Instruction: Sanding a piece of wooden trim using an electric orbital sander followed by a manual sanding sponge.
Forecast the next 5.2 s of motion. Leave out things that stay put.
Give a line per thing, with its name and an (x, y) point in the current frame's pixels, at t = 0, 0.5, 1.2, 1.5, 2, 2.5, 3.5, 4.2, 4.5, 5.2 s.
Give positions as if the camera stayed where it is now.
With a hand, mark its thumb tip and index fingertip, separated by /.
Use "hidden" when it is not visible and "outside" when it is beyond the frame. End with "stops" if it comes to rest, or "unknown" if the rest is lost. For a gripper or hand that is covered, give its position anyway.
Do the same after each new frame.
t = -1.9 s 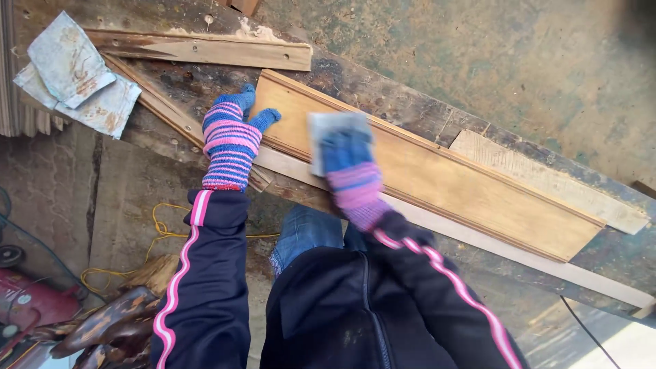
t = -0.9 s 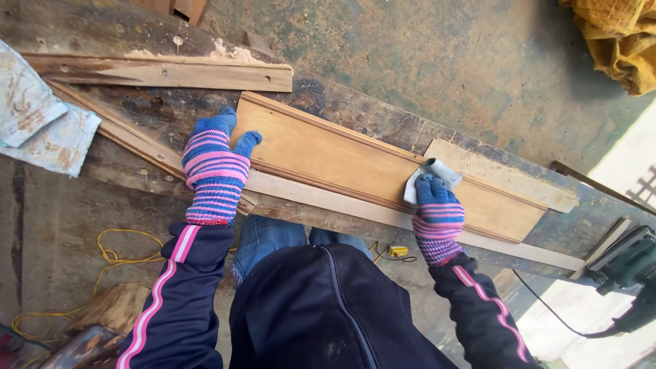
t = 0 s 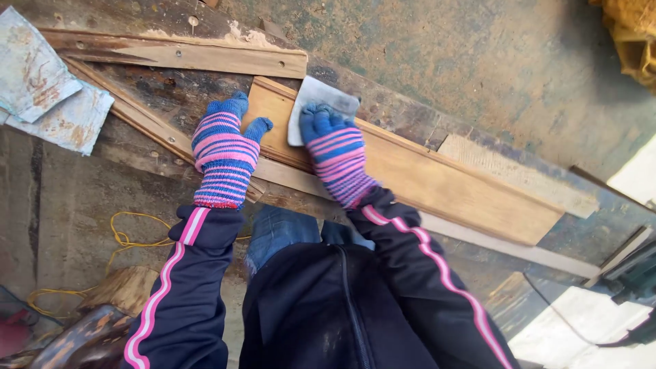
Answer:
long wooden trim board with grooved edges: (408, 169) (412, 189) (430, 212) (415, 211) (414, 195) (399, 197) (411, 197) (416, 202) (423, 204) (427, 204)
pale blue-grey sanding sponge pad: (322, 109) (504, 215) (485, 219) (312, 185) (292, 178) (380, 173) (406, 184) (269, 161) (372, 171) (483, 206)
left hand: (270, 133)/(241, 102) (260, 106)/(250, 116) (343, 242)/(335, 211) (344, 243)/(332, 211) (340, 216)/(334, 194) (329, 224)/(338, 205) (337, 225)/(347, 208) (338, 222)/(349, 209) (338, 224)/(352, 209) (317, 235)/(285, 203)
right hand: (331, 140)/(323, 119) (483, 231)/(494, 213) (468, 238)/(463, 222) (316, 211)/(308, 195) (296, 200)/(289, 182) (362, 192)/(362, 178) (383, 208)/(387, 187) (272, 183)/(263, 163) (352, 188)/(350, 171) (468, 220)/(471, 207)

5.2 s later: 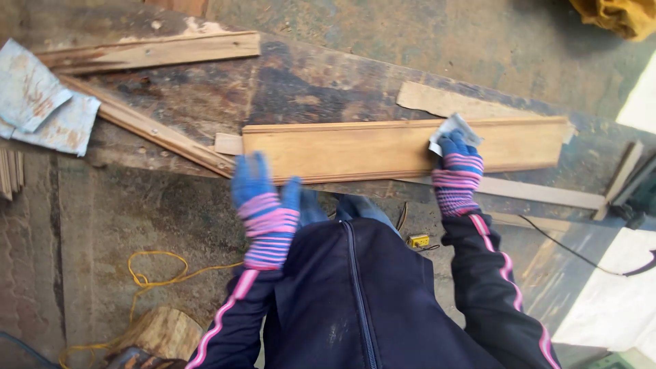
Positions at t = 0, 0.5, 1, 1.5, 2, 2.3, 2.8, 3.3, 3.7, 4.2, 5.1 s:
long wooden trim board with grooved edges: (405, 150) (429, 153) (399, 149) (388, 145) (383, 140) (379, 143) (381, 146) (382, 147) (386, 142) (437, 117) (446, 129)
pale blue-grey sanding sponge pad: (454, 135) (342, 144) (399, 146) (423, 140) (392, 137) (359, 140) (378, 137) (379, 135) (403, 132) (399, 119) (448, 126)
left hand: (304, 186)/(266, 155) (297, 170)/(256, 148) (290, 121)/(241, 121) (289, 122)/(239, 122) (286, 120)/(238, 120) (284, 120)/(236, 119) (286, 118)/(238, 119) (284, 118)/(237, 117) (281, 119)/(240, 113) (335, 131)/(339, 86) (318, 119)/(329, 75)
right hand: (446, 154)/(444, 140) (345, 160)/(337, 149) (400, 160)/(387, 151) (423, 151)/(407, 143) (395, 151)/(382, 139) (370, 155)/(355, 143) (385, 152)/(373, 140) (382, 152)/(371, 141) (408, 148)/(397, 139) (411, 147)/(419, 148) (418, 137)/(431, 130)

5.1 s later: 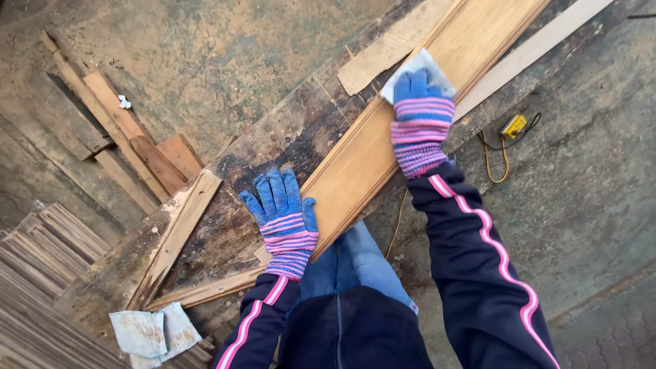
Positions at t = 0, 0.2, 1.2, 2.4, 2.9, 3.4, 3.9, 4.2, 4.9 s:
long wooden trim board with grooved edges: (415, 97) (418, 96) (413, 95) (407, 92) (413, 89) (404, 87) (403, 94) (381, 122) (374, 152)
pale blue-grey sanding sponge pad: (417, 80) (338, 159) (331, 183) (406, 81) (418, 71) (428, 85) (418, 105) (324, 231) (382, 173)
left hand: (313, 204)/(285, 172) (311, 200)/(283, 170) (308, 197)/(281, 165) (311, 202)/(283, 172) (311, 198)/(281, 171) (304, 199)/(273, 173) (302, 199)/(274, 174) (289, 207)/(270, 184) (287, 243)/(271, 219)
right hand: (402, 115)/(407, 101) (348, 166)/(342, 151) (363, 166)/(361, 157) (388, 109)/(396, 88) (404, 109)/(410, 81) (420, 114)/(414, 100) (410, 139)/(399, 118) (336, 233)/(322, 215) (376, 196)/(367, 183)

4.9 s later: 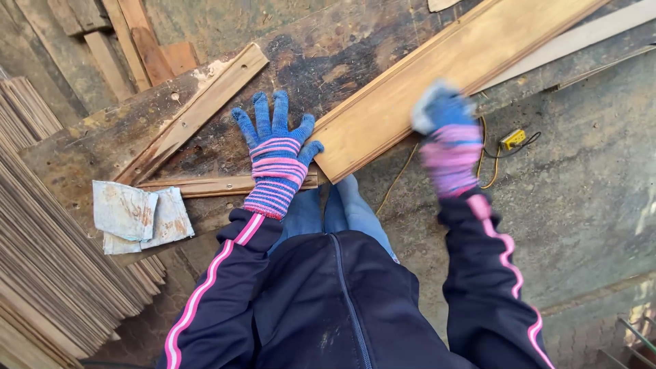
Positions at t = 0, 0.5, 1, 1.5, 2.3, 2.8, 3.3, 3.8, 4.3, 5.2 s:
long wooden trim board with grooved edges: (446, 74) (456, 58) (484, 32) (522, 1) (530, 2) (530, 2) (530, 2) (530, 2) (530, 2) (505, 3)
pale blue-grey sanding sponge pad: (438, 107) (434, 103) (468, 41) (479, 20) (519, 81) (499, 112) (501, 120) (467, 101) (480, 97) (473, 42)
left hand: (320, 150)/(310, 120) (318, 146)/(307, 118) (334, 123)/(333, 96) (389, 97)/(353, 59) (490, 83)/(441, 23) (479, 128)/(475, 119) (469, 121)/(477, 108) (459, 117)/(464, 109) (486, 115)/(475, 117) (360, 108)/(321, 85)
right hand: (421, 130)/(417, 114) (416, 120)/(416, 112) (451, 59)/(455, 48) (464, 68)/(457, 31) (536, 79)/(518, 86) outside/(550, 27) (512, 115)/(491, 100) (531, 91)/(569, 19) (483, 111)/(476, 78) (464, 57)/(456, 42)

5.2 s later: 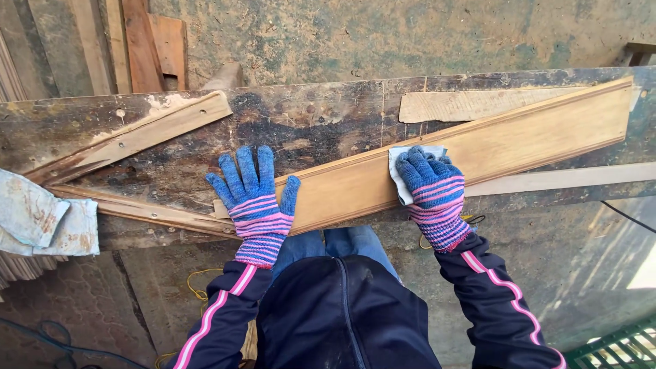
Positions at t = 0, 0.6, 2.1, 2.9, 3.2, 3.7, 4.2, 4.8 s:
long wooden trim board with grooved edges: (446, 159) (444, 156) (432, 166) (441, 161) (429, 162) (414, 165) (418, 163) (423, 165)
pale blue-grey sanding sponge pad: (414, 170) (386, 176) (367, 184) (318, 202) (426, 155) (351, 175) (306, 190) (360, 180)
right hand: (402, 179)/(401, 163) (378, 184)/(375, 165) (365, 193)/(358, 175) (331, 205)/(327, 179) (397, 166)/(402, 148) (339, 181)/(344, 161) (311, 194)/(311, 171) (351, 188)/(355, 170)

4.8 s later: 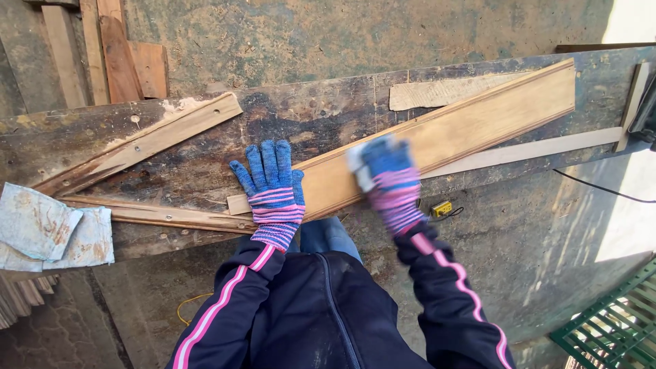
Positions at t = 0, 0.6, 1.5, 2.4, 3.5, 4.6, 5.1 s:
long wooden trim board with grooved edges: (425, 140) (428, 139) (435, 142) (428, 147) (429, 149) (434, 147) (442, 152)
pale blue-grey sanding sponge pad: (372, 161) (449, 125) (438, 125) (422, 146) (383, 160) (449, 134) (424, 153)
left hand: (301, 175)/(282, 143) (301, 175)/(282, 143) (302, 177)/(284, 145) (297, 219)/(302, 197) (305, 239)/(311, 217) (331, 183)/(313, 191) (328, 174)/(308, 180)
right hand: (364, 170)/(366, 153) (425, 135)/(427, 130) (421, 134)/(422, 124) (405, 153)/(406, 146) (370, 167)/(368, 163) (439, 148)/(436, 139) (418, 165)/(409, 150)

